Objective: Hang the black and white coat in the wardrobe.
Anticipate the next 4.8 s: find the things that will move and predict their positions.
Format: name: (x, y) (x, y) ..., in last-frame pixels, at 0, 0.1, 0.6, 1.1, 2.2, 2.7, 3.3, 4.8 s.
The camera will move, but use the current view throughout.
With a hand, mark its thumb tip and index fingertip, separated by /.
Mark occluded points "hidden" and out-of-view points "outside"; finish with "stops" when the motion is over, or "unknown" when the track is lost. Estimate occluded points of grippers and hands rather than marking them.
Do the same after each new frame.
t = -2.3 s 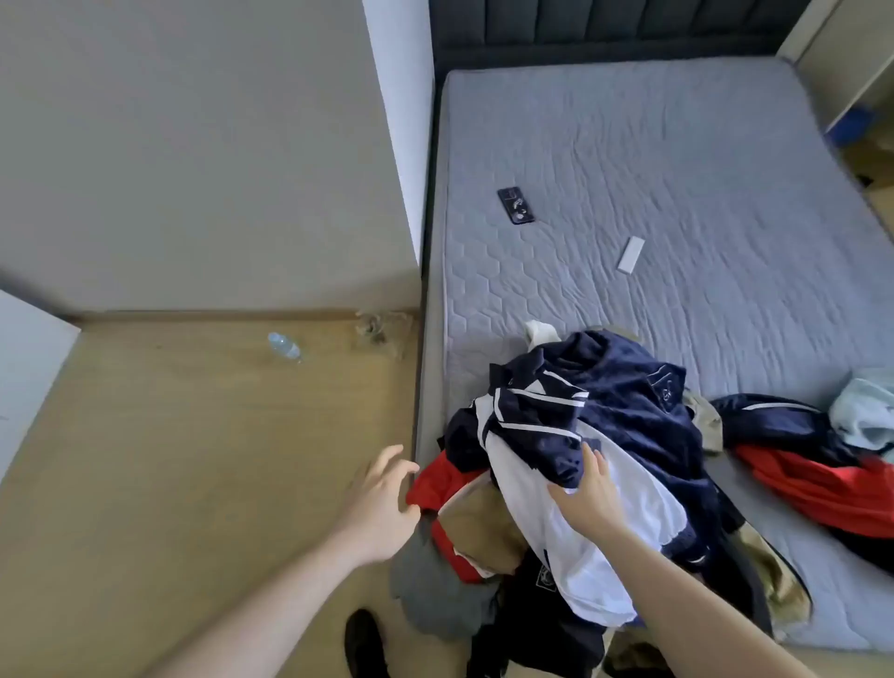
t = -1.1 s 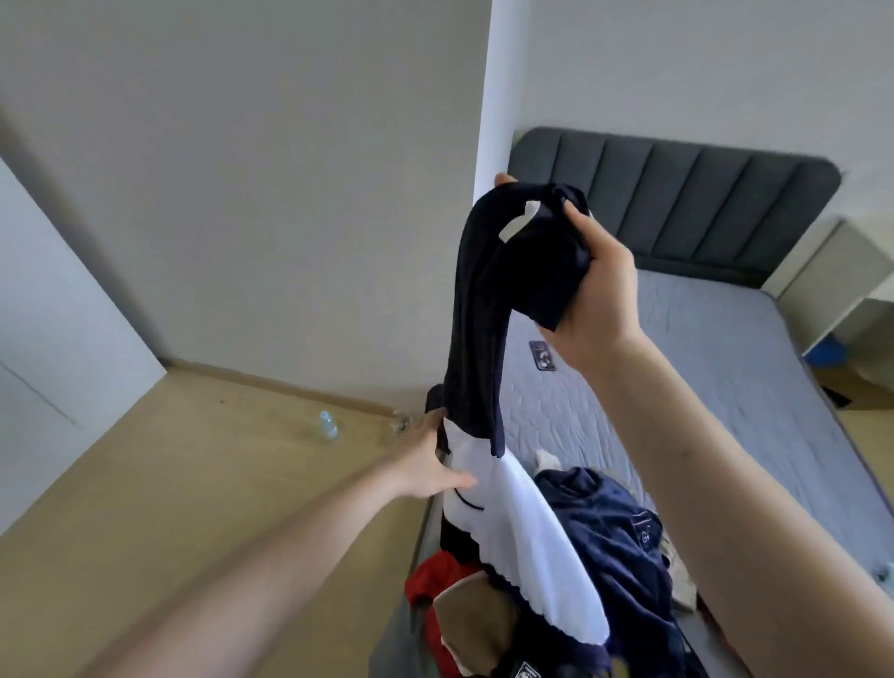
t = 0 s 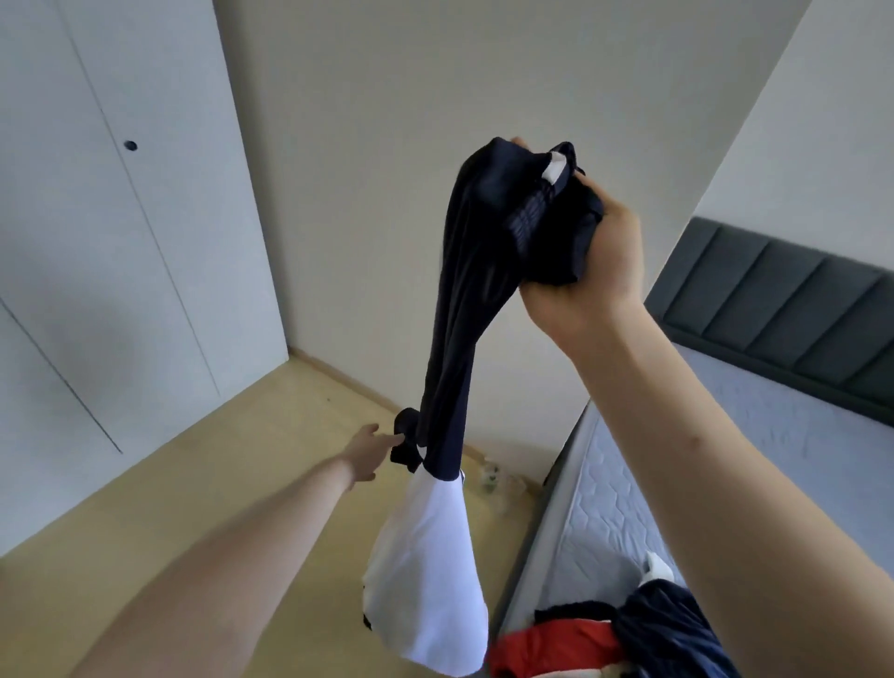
black and white jacket: (444, 447) (410, 449) (299, 489) (240, 378) (126, 248) (69, 216) (23, 229) (137, 286)
white wardrobe door: (35, 433) (35, 433) (35, 433) (35, 433) (35, 433) (35, 433) outside outside
white wardrobe door: (77, 252) (77, 252) (77, 252) (77, 252) (77, 252) (77, 252) outside (49, 101)
left hand: (401, 436)/(375, 424) (381, 444)/(365, 446) (247, 413)/(252, 421) (244, 293)/(251, 298) outside outside outside outside
right hand: (547, 176)/(522, 148) (512, 175)/(494, 154) (442, 276)/(414, 272) (273, 362)/(269, 317) (118, 190)/(114, 199) (16, 153)/(15, 147) outside (109, 218)/(69, 183)

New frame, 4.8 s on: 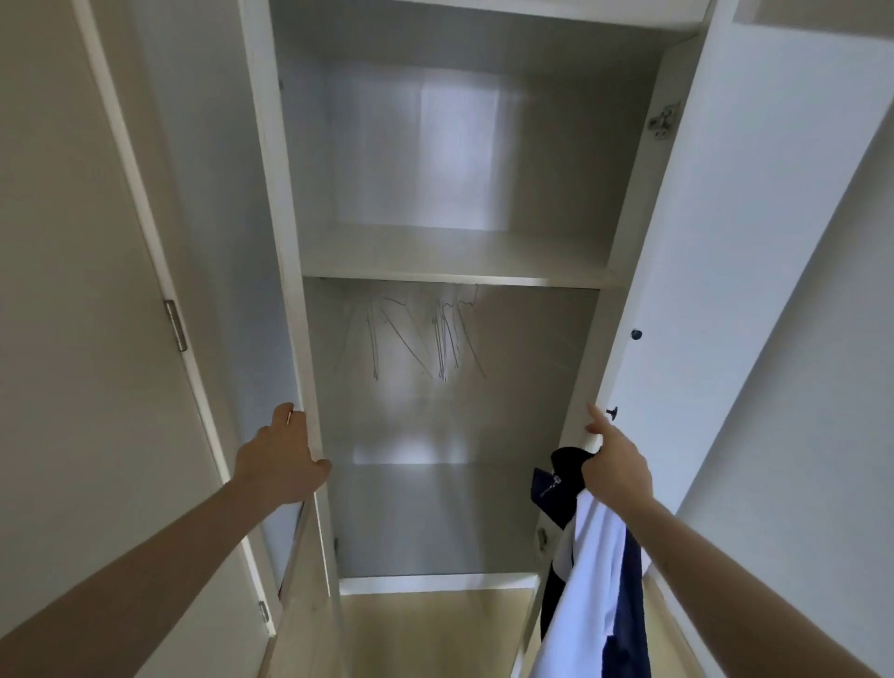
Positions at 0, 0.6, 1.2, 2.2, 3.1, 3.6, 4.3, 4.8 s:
black and white jacket: (590, 587) (571, 601) (547, 621) (518, 551) (491, 565) (514, 562) (548, 557) (468, 475)
white wardrobe door: (296, 350) (226, 378) (215, 331) stops
white wardrobe door: (629, 322) (727, 307) (732, 315) stops
left hand: (327, 456)/(300, 426) (261, 482)/(208, 449) (519, 487)/(517, 498) (489, 422)/(491, 435) (506, 420)/(506, 440) (478, 530)/(459, 540) (473, 543)/(471, 549) (464, 370)/(464, 378)
right hand: (605, 469)/(585, 406) (615, 461)/(612, 397) (571, 457)/(540, 402) (554, 430)/(521, 417) (531, 427)/(541, 453) (578, 401)/(573, 420) (610, 402)/(588, 409) (549, 436)/(549, 440)

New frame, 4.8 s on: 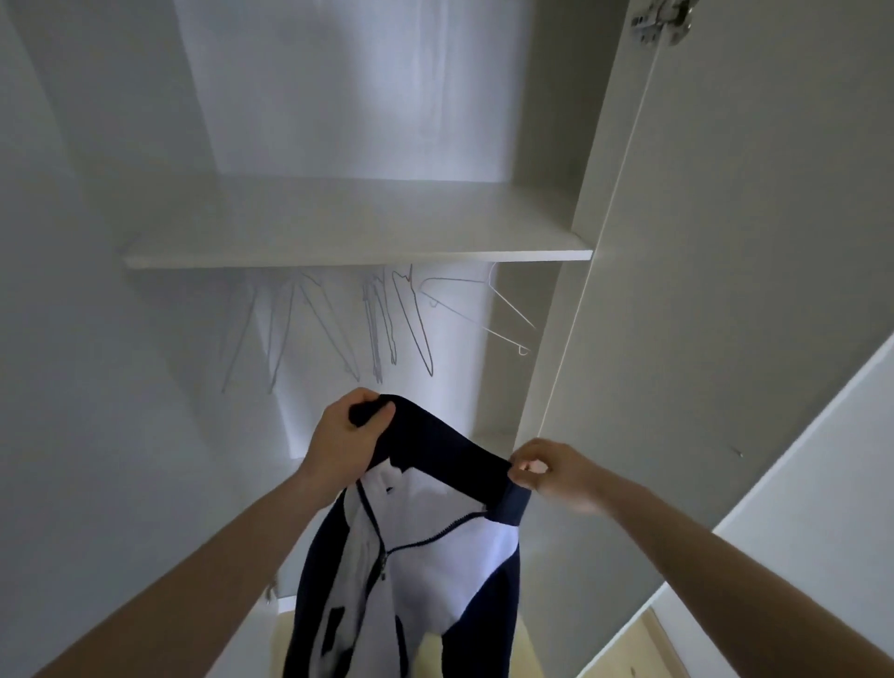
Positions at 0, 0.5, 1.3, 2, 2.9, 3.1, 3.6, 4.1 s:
black and white jacket: (405, 552) (391, 414) (410, 409) (388, 428) (298, 638) (285, 667) (311, 628) (278, 596)
white wire hanger: (482, 306) (494, 302) (471, 323) (485, 311) (498, 521) (487, 594) (493, 615) (474, 608)
left hand: (390, 403)/(390, 416) (376, 347)/(374, 359) (379, 343)/(378, 353) (361, 357)/(361, 367) (297, 455)/(301, 458) (290, 451)/(293, 459) (271, 403)/(273, 411) (246, 375)/(249, 382)
right hand: (510, 473)/(511, 475) (511, 338)/(532, 315) (474, 318)/(478, 331) (494, 323)/(483, 314) (593, 552)/(642, 615) (635, 623)/outside (656, 637)/outside (658, 633)/outside

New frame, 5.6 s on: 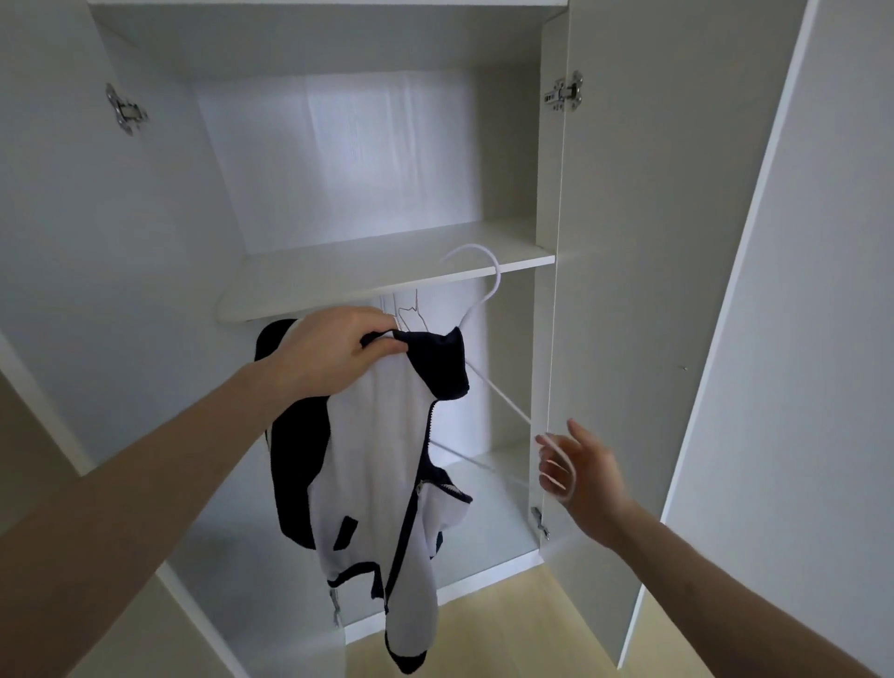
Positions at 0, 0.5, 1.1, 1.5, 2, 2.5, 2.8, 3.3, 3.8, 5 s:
black and white jacket: (374, 468) (384, 493) (432, 482) (455, 471) (447, 481) (460, 504) (469, 498) (480, 497) (490, 490) (506, 519)
white wire hanger: (472, 405) (472, 383) (447, 377) (437, 304) (469, 301) (467, 336) (454, 340) (469, 338) (472, 338) (481, 353)
left hand: (403, 337)/(367, 349) (399, 321)/(365, 337) (373, 361)/(341, 381) (404, 349)/(376, 383) (421, 338)/(378, 361) (440, 474)/(428, 470) (481, 529)/(463, 549) (481, 506)/(485, 516) (501, 513)/(494, 507) (467, 457)/(465, 477)
right hand: (561, 428)/(539, 452) (464, 475)/(465, 483) (578, 378)/(566, 366) (489, 369)/(482, 348) (520, 372)/(527, 351) (506, 380)/(515, 404) (495, 380)/(502, 403) (510, 373)/(514, 382) (511, 375)/(521, 381) (526, 395)/(536, 394)

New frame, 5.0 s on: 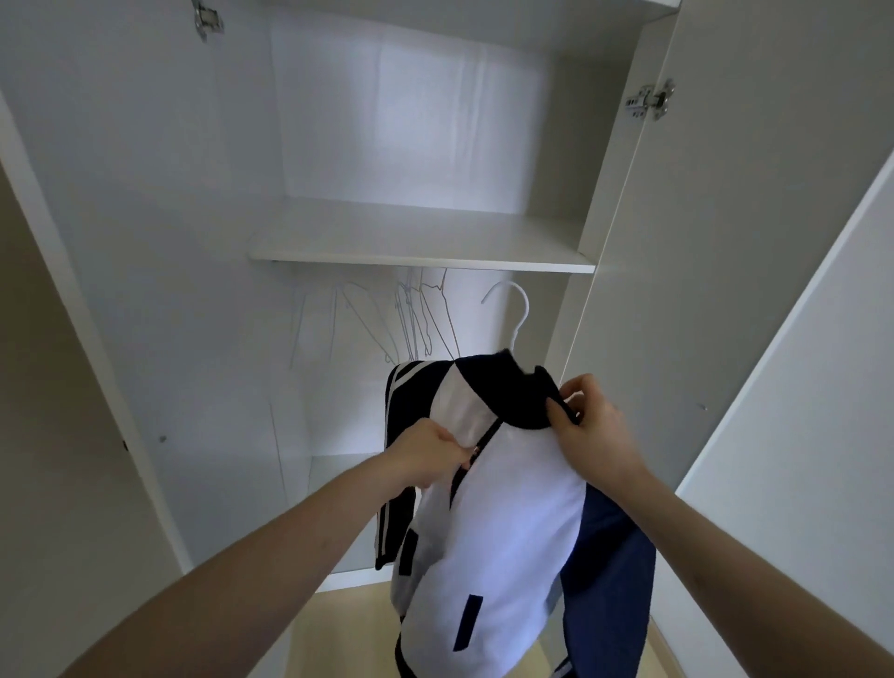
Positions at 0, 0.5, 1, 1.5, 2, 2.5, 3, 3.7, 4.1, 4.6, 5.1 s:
black and white jacket: (503, 517) (489, 531) (482, 532) (473, 522) (500, 487) (512, 439) (507, 405) (508, 409) (498, 390) stops
white wire hanger: (513, 347) (484, 379) (464, 374) (506, 370) (534, 338) (538, 288) hidden hidden hidden hidden hidden
copper wire hanger: (440, 315) (440, 315) (440, 315) (440, 315) (440, 315) (440, 315) (440, 315) (440, 315) (440, 315) (459, 315) (474, 301)
left hand: (475, 447)/(470, 467) (475, 426)/(475, 445) (418, 401)/(428, 365) (465, 372)/(481, 381) (442, 261)/(459, 254) (438, 246)/(423, 246) (434, 246)/(415, 238) stops
right hand: (549, 400)/(560, 401) (535, 428)/(530, 416) (524, 431)/(514, 416) (555, 429)/(579, 462) (561, 402)/(562, 418) (542, 349)/(544, 346) (543, 311)/(537, 317) (536, 323)/(536, 326) (534, 339)/(545, 323) (453, 336)/(456, 337) (475, 340)/(466, 337)

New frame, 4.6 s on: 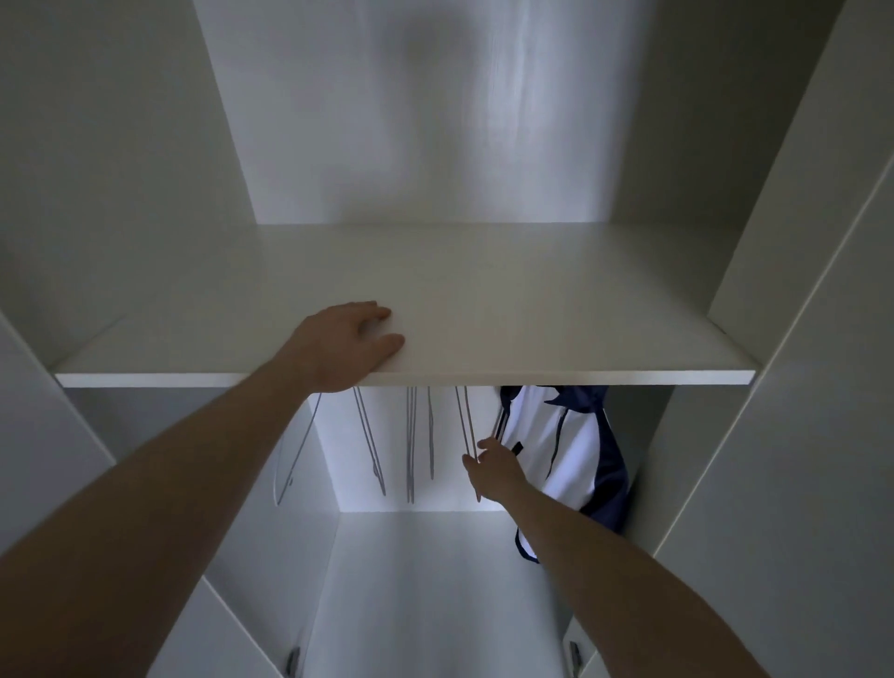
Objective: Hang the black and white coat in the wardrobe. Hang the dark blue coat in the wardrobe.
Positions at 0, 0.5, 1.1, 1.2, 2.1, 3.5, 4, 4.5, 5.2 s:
copper wire hanger: (468, 438) (489, 426) (546, 581) outside hidden hidden hidden hidden hidden
left hand: (397, 334)/(385, 308) (399, 336)/(385, 311) (407, 416)/(412, 381) (440, 581)/(456, 534) unknown
right hand: (468, 453)/(478, 445) (504, 466)/(488, 461) (576, 665)/(552, 669) outside unknown

